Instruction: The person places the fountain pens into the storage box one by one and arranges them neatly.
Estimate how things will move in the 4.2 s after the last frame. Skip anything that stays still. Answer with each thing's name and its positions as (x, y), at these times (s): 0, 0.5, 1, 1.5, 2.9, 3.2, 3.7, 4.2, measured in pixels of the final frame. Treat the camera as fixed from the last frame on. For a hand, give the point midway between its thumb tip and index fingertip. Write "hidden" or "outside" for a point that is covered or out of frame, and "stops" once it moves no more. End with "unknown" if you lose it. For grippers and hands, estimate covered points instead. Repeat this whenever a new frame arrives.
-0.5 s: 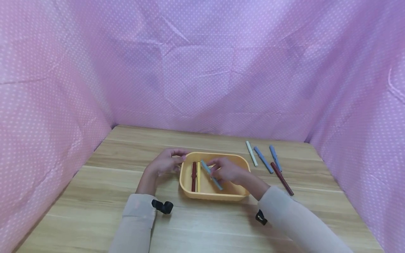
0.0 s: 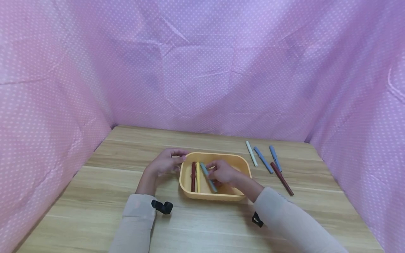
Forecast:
right hand: (204, 175) (202, 177) (201, 178) (204, 177) (237, 150) (242, 150) (254, 150) (268, 152)

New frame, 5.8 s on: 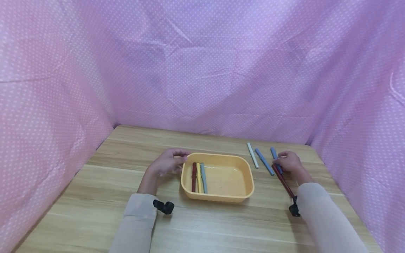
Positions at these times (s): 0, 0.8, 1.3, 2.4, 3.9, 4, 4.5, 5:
blue fountain pen: (277, 160) (277, 160) (279, 159) (266, 158) (231, 166) (228, 167) (218, 174) (213, 177)
right hand: (278, 160) (277, 157) (279, 156) (265, 155) (228, 163) (225, 164) (215, 172) (212, 175)

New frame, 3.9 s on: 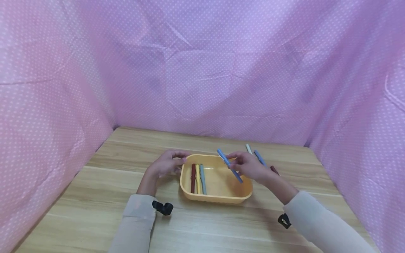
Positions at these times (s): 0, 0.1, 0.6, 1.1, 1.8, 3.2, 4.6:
blue fountain pen: (230, 166) (227, 167) (218, 174) (213, 177) (210, 180) stops
right hand: (227, 163) (224, 164) (215, 172) (211, 176) (207, 180) (207, 181) (234, 161)

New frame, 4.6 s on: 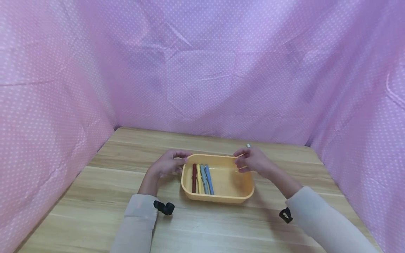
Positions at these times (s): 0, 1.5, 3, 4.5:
dark red fountain pen: (283, 181) (283, 181) (284, 180) (279, 168)
right hand: (235, 161) (281, 168) (281, 178) (277, 165)

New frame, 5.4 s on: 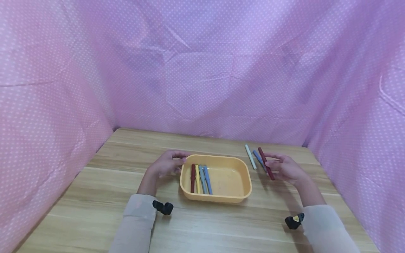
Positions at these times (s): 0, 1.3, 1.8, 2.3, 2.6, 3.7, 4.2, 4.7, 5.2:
dark red fountain pen: (266, 164) (247, 163) (239, 166) (230, 170) (225, 173) (217, 180) (214, 180) stops
right hand: (265, 161) (244, 160) (236, 162) (226, 167) (222, 171) (213, 181) (213, 182) (214, 180) (218, 166)

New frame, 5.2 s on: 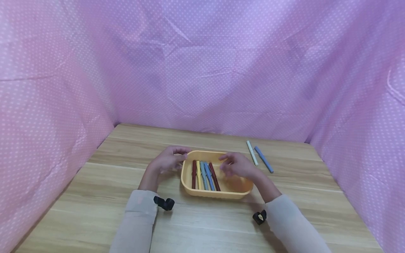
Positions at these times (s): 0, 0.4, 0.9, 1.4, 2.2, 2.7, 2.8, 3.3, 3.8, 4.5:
right hand: (220, 164) (227, 155) (236, 151) (253, 146) (271, 151) (272, 157) (271, 157) (267, 160) stops

